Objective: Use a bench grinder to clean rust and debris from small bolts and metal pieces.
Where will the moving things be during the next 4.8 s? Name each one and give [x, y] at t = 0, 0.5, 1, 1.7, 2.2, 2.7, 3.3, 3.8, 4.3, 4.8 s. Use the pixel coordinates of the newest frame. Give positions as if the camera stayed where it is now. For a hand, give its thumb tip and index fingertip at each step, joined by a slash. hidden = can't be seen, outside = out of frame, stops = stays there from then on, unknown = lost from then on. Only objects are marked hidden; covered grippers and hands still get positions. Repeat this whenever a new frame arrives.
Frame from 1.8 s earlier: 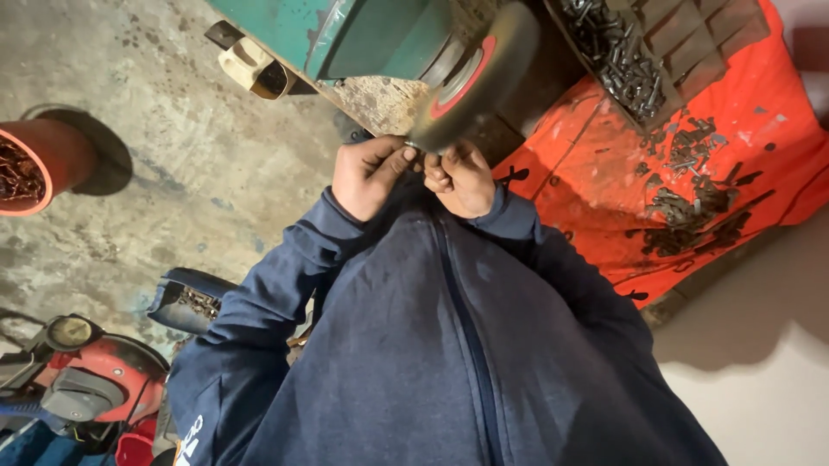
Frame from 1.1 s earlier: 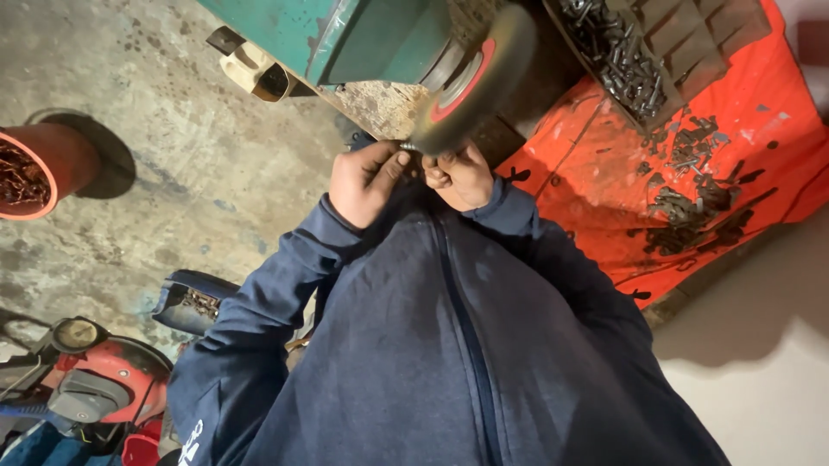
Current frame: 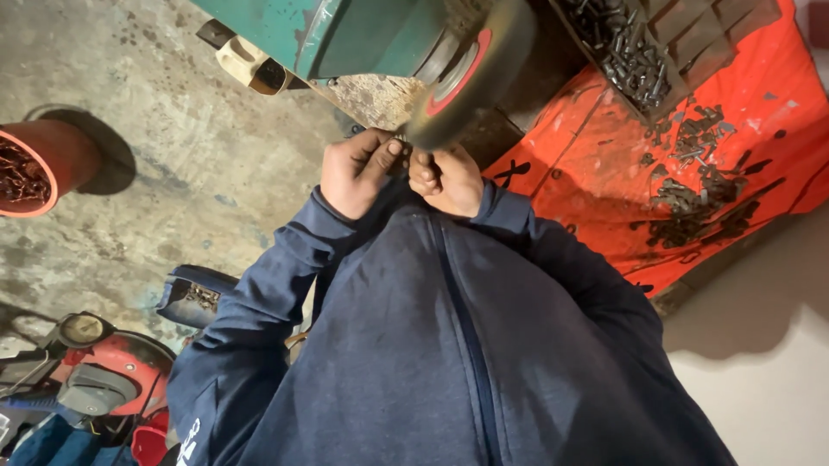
threaded steel bolt: [403, 138] [417, 149] [412, 145] [432, 149] [412, 145] [416, 146] [417, 148] [420, 159] [425, 148] [420, 149]
left hand: [398, 144]/[400, 150] [415, 150]/[421, 156] [406, 147]/[414, 154] [414, 153]/[417, 163] [405, 148]/[410, 156] [406, 148]/[406, 152] [406, 151]/[406, 155] [403, 164]/[407, 152] [411, 153]/[406, 155] [410, 147]/[414, 154]
right hand: [429, 144]/[428, 160] [458, 137]/[451, 159] [446, 137]/[442, 158] [460, 144]/[443, 166] [449, 140]/[441, 160] [445, 138]/[443, 156] [450, 136]/[442, 162] [446, 163]/[429, 161] [451, 142]/[443, 173] [448, 137]/[450, 167]

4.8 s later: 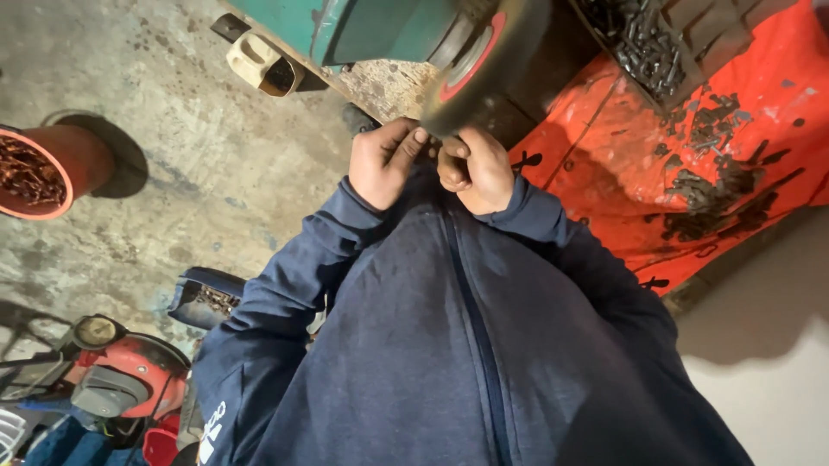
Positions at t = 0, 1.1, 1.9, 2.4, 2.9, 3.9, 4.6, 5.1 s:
short silver hex bolt: hidden hidden hidden [799, 190] outside [475, 230] [421, 150] [424, 133]
left hand: [423, 131]/[428, 139] [538, 235]/[525, 239] [614, 258]/[605, 252] [601, 261]/[600, 253] [633, 256]/[631, 246] [461, 235]/[465, 225] [407, 161]/[405, 143] [412, 142]/[409, 126]
right hand: [461, 124]/[463, 153] [693, 161]/[701, 147] [787, 215]/[791, 215] [793, 195]/[799, 183] outside [488, 239]/[480, 212] [428, 161]/[425, 154] [433, 148]/[428, 144]

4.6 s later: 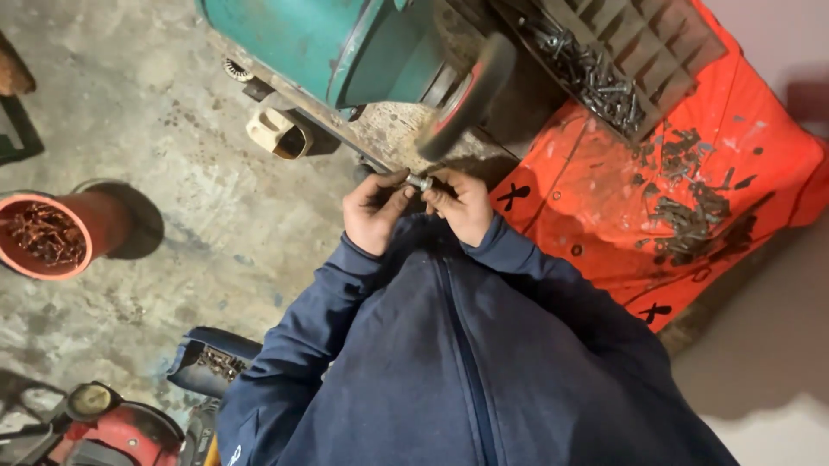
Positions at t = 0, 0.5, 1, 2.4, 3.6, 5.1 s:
left hand: [407, 192]/[406, 176] [411, 177]/[408, 163] [415, 174]/[412, 167] [419, 179]/[416, 174] [419, 177]/[413, 171] [421, 199]/[412, 195]
right hand: [426, 192]/[423, 188] [430, 179]/[426, 178] [435, 173]/[426, 177] [427, 182]/[437, 166] [444, 165]/[435, 188] [429, 196]/[443, 186]

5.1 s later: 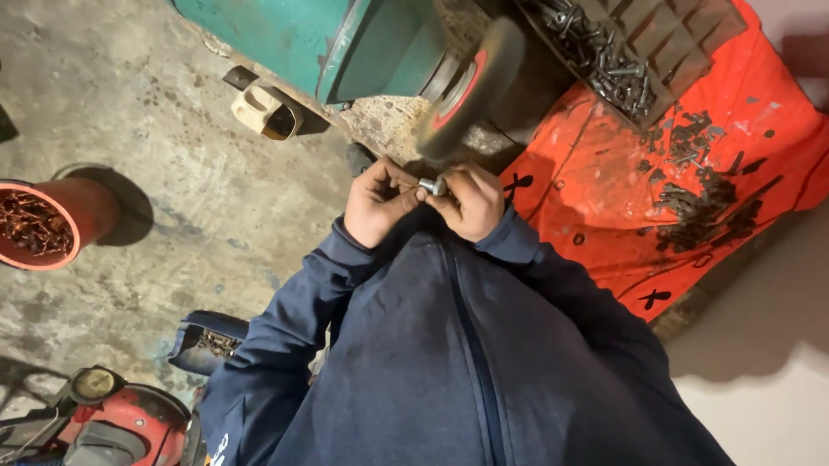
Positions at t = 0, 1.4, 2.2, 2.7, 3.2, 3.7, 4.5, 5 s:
short silver hex bolt: [431, 186] [422, 158] [415, 163] [424, 168] [430, 168] [428, 163] [427, 160] [422, 159]
left hand: [420, 193]/[410, 188] [421, 165]/[416, 157] [411, 174]/[411, 163] [416, 177]/[429, 180] [417, 175]/[425, 170] [416, 170]/[423, 169] [421, 166]/[421, 171] [421, 166]/[415, 160]
right hand: [428, 190]/[443, 179] [429, 164]/[420, 165] [423, 175]/[416, 169] [432, 186]/[443, 173] [432, 175]/[445, 162] [429, 168]/[438, 160] [437, 159]/[429, 162] [439, 153]/[429, 166]

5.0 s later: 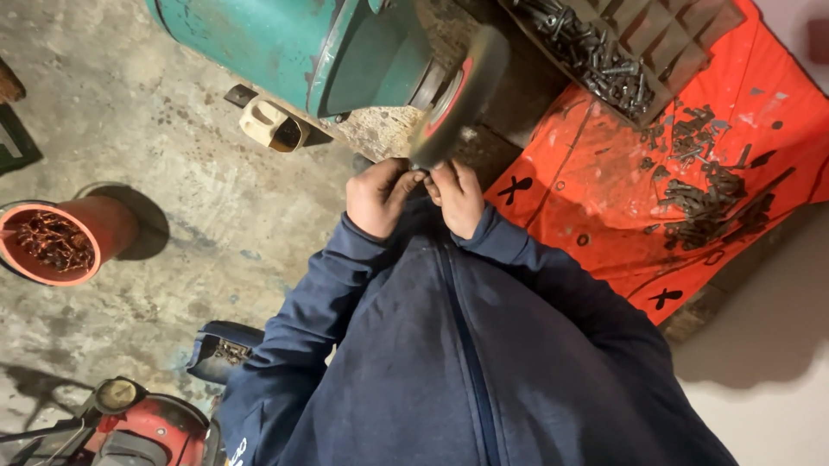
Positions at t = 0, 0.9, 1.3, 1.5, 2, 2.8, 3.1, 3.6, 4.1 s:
short silver hex bolt: [418, 168] [424, 177] [425, 175] [428, 172] [417, 171] [426, 171] [426, 171] [449, 188] [632, 73]
left hand: [417, 175]/[412, 169] [416, 186]/[418, 176] [420, 184]/[422, 177] [419, 179]/[421, 183] [414, 179]/[416, 178] [421, 174]/[425, 181] [423, 175]/[426, 181] [451, 198]/[448, 196] [471, 230]/[465, 222]
right hand: [436, 161]/[426, 174] [430, 179]/[432, 184] [423, 183]/[433, 168] [428, 175]/[437, 164] [426, 171]/[426, 160] [435, 166]/[434, 181] [437, 162]/[431, 179] [462, 189]/[466, 187] [628, 79]/[640, 79]

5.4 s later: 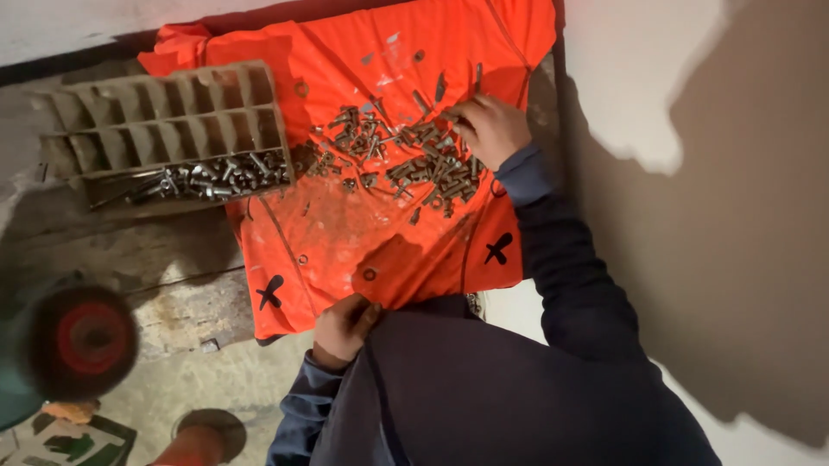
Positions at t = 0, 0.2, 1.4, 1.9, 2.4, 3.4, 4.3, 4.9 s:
rusty brown bolt: [449, 116] [415, 169] [157, 389] [149, 373] [152, 369] [158, 369] [139, 379] [125, 388]
left hand: [377, 308]/[369, 312] [356, 307]/[353, 308] [142, 411]/[137, 401] [132, 400]/[129, 390] [123, 398]/[125, 390] [127, 402]/[146, 393] [137, 388]/[148, 379] [121, 397]/[130, 395]
right hand: [454, 128]/[454, 116] [423, 177]/[423, 164] [172, 386]/[188, 380] [177, 357]/[185, 364] [187, 346]/[195, 361] [183, 354]/[186, 370] [133, 390]/[136, 370] [122, 396]/[128, 378]

